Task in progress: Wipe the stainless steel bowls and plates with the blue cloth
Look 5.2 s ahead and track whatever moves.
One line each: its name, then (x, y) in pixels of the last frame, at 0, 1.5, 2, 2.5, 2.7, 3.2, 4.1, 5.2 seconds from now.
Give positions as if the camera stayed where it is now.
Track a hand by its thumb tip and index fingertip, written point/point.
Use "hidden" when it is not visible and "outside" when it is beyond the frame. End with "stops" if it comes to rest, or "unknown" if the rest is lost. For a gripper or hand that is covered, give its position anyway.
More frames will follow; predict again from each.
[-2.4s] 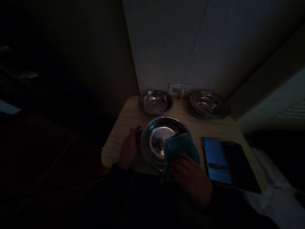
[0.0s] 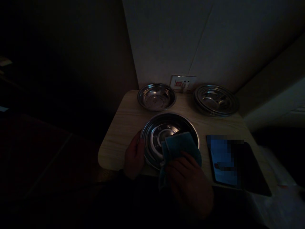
blue cloth: (180, 151) (184, 147) (182, 149) (180, 147) (174, 147) (168, 144) (172, 145) (171, 145)
right hand: (169, 175)/(165, 175) (173, 168)/(169, 168) (173, 170)/(166, 166) (166, 167)/(162, 166) (157, 163)/(155, 163) (152, 160)/(149, 158) (158, 166)/(156, 159) (153, 162)/(147, 160)

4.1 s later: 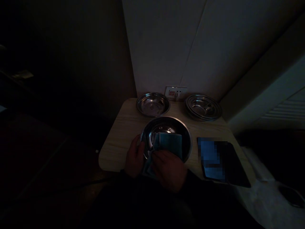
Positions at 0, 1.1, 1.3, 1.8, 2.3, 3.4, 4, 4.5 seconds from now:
stainless steel bowl: (165, 142) (165, 139) (162, 139) (162, 140) (159, 139) (155, 134) (158, 136) (159, 134)
blue cloth: (167, 146) (166, 146) (170, 146) (175, 149) (185, 149) (172, 149) (179, 148) (183, 145)
left hand: (143, 142)/(143, 135) (142, 142)/(141, 136) (140, 141)/(139, 136) (140, 141)/(138, 137) (138, 141)/(136, 136) (134, 139)/(133, 133) (134, 140)/(137, 135) (138, 143)/(139, 137)
right hand: (155, 165)/(153, 159) (150, 161)/(145, 160) (158, 166)/(153, 166) (160, 167)/(157, 166) (175, 169)/(167, 162) (150, 161)/(147, 158) (164, 164)/(158, 160) (165, 162)/(160, 157)

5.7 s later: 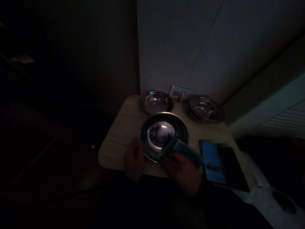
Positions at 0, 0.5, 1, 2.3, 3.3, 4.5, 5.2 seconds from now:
blue cloth: (181, 150) (185, 146) (187, 146) (188, 148) (187, 147) (189, 148) (181, 151)
right hand: (164, 166)/(158, 161) (163, 163)/(159, 160) (167, 162)/(163, 159) (171, 163)/(164, 159) (166, 163)/(161, 160) (172, 161)/(166, 157) (157, 157)/(154, 153)

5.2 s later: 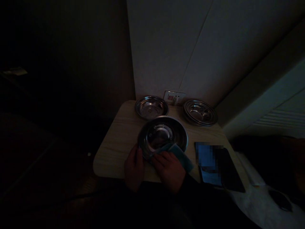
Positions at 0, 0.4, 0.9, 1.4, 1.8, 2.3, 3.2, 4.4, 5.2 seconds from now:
stainless steel bowl: (163, 139) (160, 141) (161, 143) (162, 145) (165, 144) (157, 141) (162, 145) (161, 144) (165, 153)
blue cloth: (177, 154) (182, 149) (179, 148) (178, 150) (174, 157) (169, 152) (176, 153) (172, 154) (165, 142)
left hand: (139, 148)/(141, 143) (137, 150)/(139, 144) (138, 151)/(138, 145) (138, 152)/(138, 146) (139, 142)/(139, 141) (136, 145)/(137, 144) (139, 145)/(140, 141) (139, 140)/(142, 139) (142, 143)/(146, 144)
right hand: (154, 162)/(151, 158) (163, 165)/(158, 162) (161, 167)/(157, 163) (160, 168)/(156, 163) (155, 172)/(149, 166) (152, 167)/(147, 163) (160, 170)/(153, 164) (154, 171)/(148, 165) (149, 151)/(144, 149)

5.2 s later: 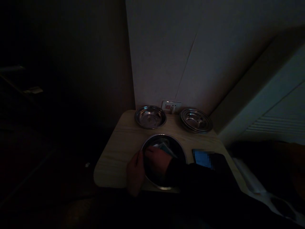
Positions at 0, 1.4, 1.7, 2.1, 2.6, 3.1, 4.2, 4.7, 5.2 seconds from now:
stainless steel bowl: (163, 161) (162, 161) (163, 155) (163, 154) (162, 153) hidden (162, 159) stops
blue cloth: (164, 150) (150, 163) (152, 137) (152, 136) (154, 131) (145, 156) (166, 158) (166, 151) (159, 142)
left hand: (142, 151)/(146, 152) (135, 150)/(141, 150) (139, 150)/(143, 147) (140, 150)/(143, 149) (141, 152)/(143, 150) unknown
right hand: (149, 160)/(144, 158) (151, 173)/(143, 166) (151, 147)/(148, 137) (151, 144)/(146, 135) (153, 142)/(147, 134) (154, 169)/(140, 168) (167, 163)/(164, 163) (164, 155)/(163, 153) (160, 144)/(157, 136)

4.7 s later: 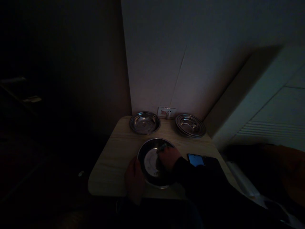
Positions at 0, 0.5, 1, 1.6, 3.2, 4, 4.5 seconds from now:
stainless steel bowl: (158, 163) (159, 161) (160, 167) (167, 169) (161, 177) (163, 166) (160, 167)
blue cloth: (162, 155) (155, 146) (154, 140) hidden (197, 171) (181, 166) (178, 170)
left hand: (138, 159)/(141, 156) (139, 160)/(141, 155) (140, 163)/(142, 158) (143, 164)/(145, 161) (153, 188)/(153, 179) (158, 179)/(158, 172) (153, 177)/(153, 171)
right hand: (160, 160)/(159, 158) (156, 148)/(153, 141) (155, 146)/(152, 143) (159, 187)/(156, 184) (207, 175)/(198, 157) (175, 190)/(166, 172) (182, 173)/(172, 161)

